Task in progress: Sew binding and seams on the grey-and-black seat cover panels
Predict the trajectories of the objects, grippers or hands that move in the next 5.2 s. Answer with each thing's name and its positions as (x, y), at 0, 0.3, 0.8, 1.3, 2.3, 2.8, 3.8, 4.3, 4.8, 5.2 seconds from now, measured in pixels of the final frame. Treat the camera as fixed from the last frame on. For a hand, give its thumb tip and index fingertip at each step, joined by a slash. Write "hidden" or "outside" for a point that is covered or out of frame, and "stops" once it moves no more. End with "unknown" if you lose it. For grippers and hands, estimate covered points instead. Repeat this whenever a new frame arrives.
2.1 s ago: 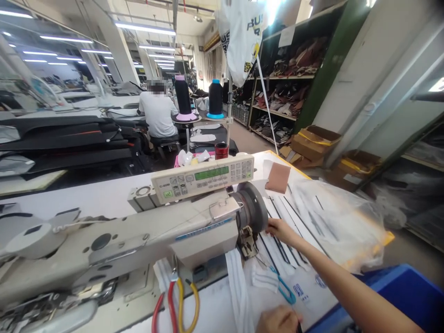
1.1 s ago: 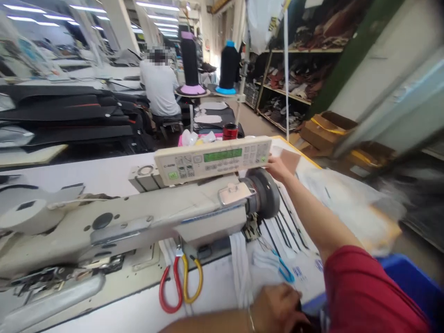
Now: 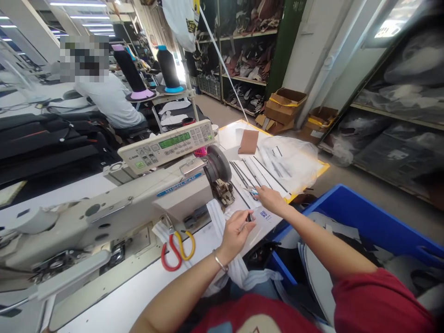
blue-handled scissors: (254, 192) (243, 185) (243, 204) (238, 215) stops
small bobbin of black thread: (250, 217) (252, 210) (205, 239) (154, 272) (107, 284) hidden hidden hidden hidden hidden
left hand: (252, 223)/(254, 214) (258, 213)/(260, 208) (234, 281)/(236, 281) (163, 277)/(162, 261) (92, 301)/(100, 294) (85, 281)/(99, 272) (91, 278)/(102, 275) (73, 273)/(75, 280) (37, 277)/(49, 280) (35, 277)/(51, 277)
right hand: (255, 196)/(255, 189) (244, 186)/(241, 180) (248, 204)/(244, 198) (167, 258)/(163, 266) (109, 286)/(115, 280) (105, 256)/(115, 256) (95, 284)/(95, 262) (96, 280)/(104, 254) (133, 251)/(132, 238) (119, 265)/(115, 248)

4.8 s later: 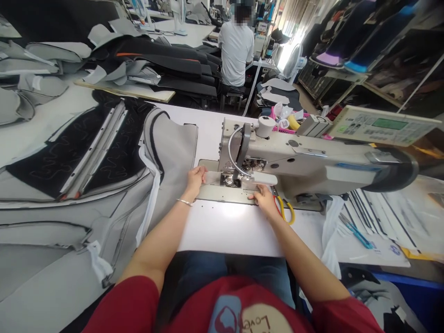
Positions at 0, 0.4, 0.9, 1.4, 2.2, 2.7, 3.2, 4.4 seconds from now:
grey-and-black seat cover: (87, 203) (87, 203) (87, 203) (87, 203) (83, 214) (90, 205) (104, 215) (131, 224)
red-and-yellow scissors: (281, 203) (281, 203) (274, 204) (246, 202) (291, 210) stops
left hand: (205, 166)/(206, 172) (204, 165)/(206, 172) (206, 170)/(210, 175) (208, 173)/(213, 180) (163, 247)/(174, 226) (149, 232)/(158, 219) (172, 245)/(182, 240) unknown
right hand: (257, 193)/(256, 183) (249, 196)/(248, 182) (279, 208)/(282, 196) (249, 203)/(243, 191) (265, 216)/(265, 207) (203, 231)/(200, 225) (204, 213)/(200, 200) (222, 207)/(220, 210)

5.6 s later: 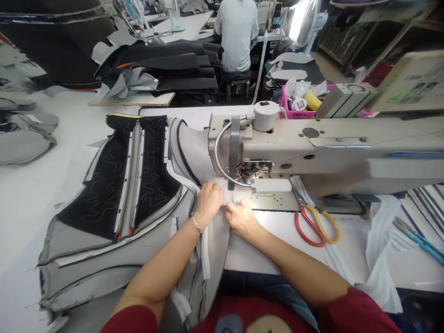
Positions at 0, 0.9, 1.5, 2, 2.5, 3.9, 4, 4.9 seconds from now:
grey-and-black seat cover: (135, 242) (133, 238) (129, 248) (126, 246) (127, 245) (121, 267) (121, 266) (140, 255)
red-and-yellow scissors: (312, 219) (311, 217) (265, 220) (250, 216) (252, 215) (298, 216) (299, 216) (302, 216)
left hand: (216, 191)/(218, 191) (220, 190)/(219, 189) (221, 186)/(219, 187) (220, 186)/(219, 188) (218, 184)/(216, 187) (273, 316)/(283, 285) (256, 279)/(259, 251) (220, 239)/(224, 239)
right hand: (232, 214)/(232, 219) (320, 231)/(316, 222) (270, 226)/(267, 213) (250, 218)/(254, 212) (255, 220)/(256, 214) (297, 221)/(304, 212) (299, 221)/(304, 211) (219, 263)/(215, 250)

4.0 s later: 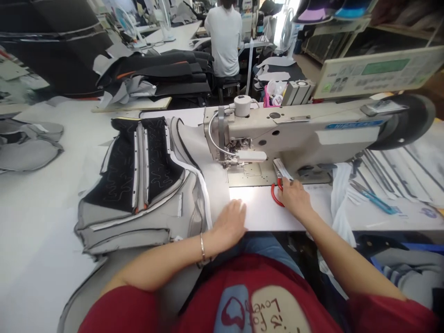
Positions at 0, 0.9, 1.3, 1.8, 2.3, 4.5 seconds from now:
grey-and-black seat cover: (146, 220) (159, 214) (156, 210) (158, 203) (160, 197) (170, 189)
left hand: (247, 229)/(249, 209) (219, 204)/(221, 204) (220, 205)/(230, 198) (220, 195)/(230, 192) (216, 199)/(228, 189) (217, 181)/(225, 181)
right hand: (280, 188)/(284, 181) (219, 224)/(215, 217) (217, 242)/(219, 246) (218, 228)/(218, 232) (213, 224)/(209, 226) (224, 204)/(224, 202)

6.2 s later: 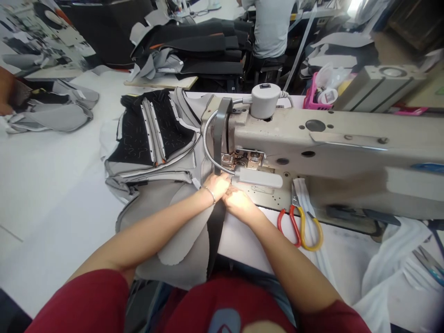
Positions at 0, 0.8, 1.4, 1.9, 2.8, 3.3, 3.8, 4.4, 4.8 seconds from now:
grey-and-black seat cover: (166, 180) (165, 178) (166, 178) (169, 175) (168, 174) (167, 175) (168, 172) stops
left hand: (228, 184)/(227, 188) (223, 185)/(223, 176) (222, 190)/(225, 187) (228, 185)/(226, 185) (221, 189)/(228, 181) (223, 187)/(226, 186) (225, 183)/(227, 182) stops
right hand: (225, 199)/(223, 198) (221, 207)/(220, 202) (217, 210)/(215, 201) (223, 201)/(220, 198) (216, 213)/(213, 203) (216, 213)/(214, 204) (218, 207)/(215, 202) stops

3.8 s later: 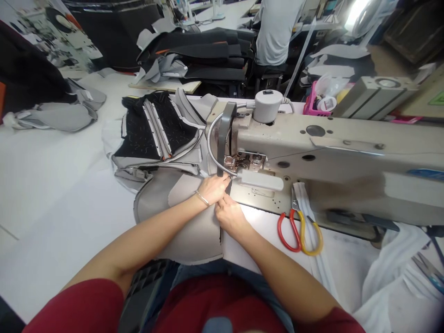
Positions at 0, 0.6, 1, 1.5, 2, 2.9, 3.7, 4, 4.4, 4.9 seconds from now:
grey-and-black seat cover: (170, 173) (172, 170) (171, 170) (172, 168) (172, 163) (172, 160) (171, 155) (173, 147) (172, 150) (161, 143)
left hand: (226, 185)/(227, 184) (225, 184)/(227, 183) (225, 186)/(227, 184) (225, 185)/(229, 186) (226, 182)/(231, 183) (225, 188)/(229, 190) (222, 194)/(227, 198) (226, 186)/(228, 188) (206, 163)/(204, 165) (203, 153)/(196, 147)
right hand: (219, 209)/(216, 204) (218, 209)/(216, 203) (218, 209)/(216, 205) (219, 208)/(216, 203) (216, 212)/(214, 209) (216, 216)/(215, 218) (217, 216)/(216, 220) (219, 205)/(218, 205) (220, 207)/(217, 196) (219, 219)/(221, 215)

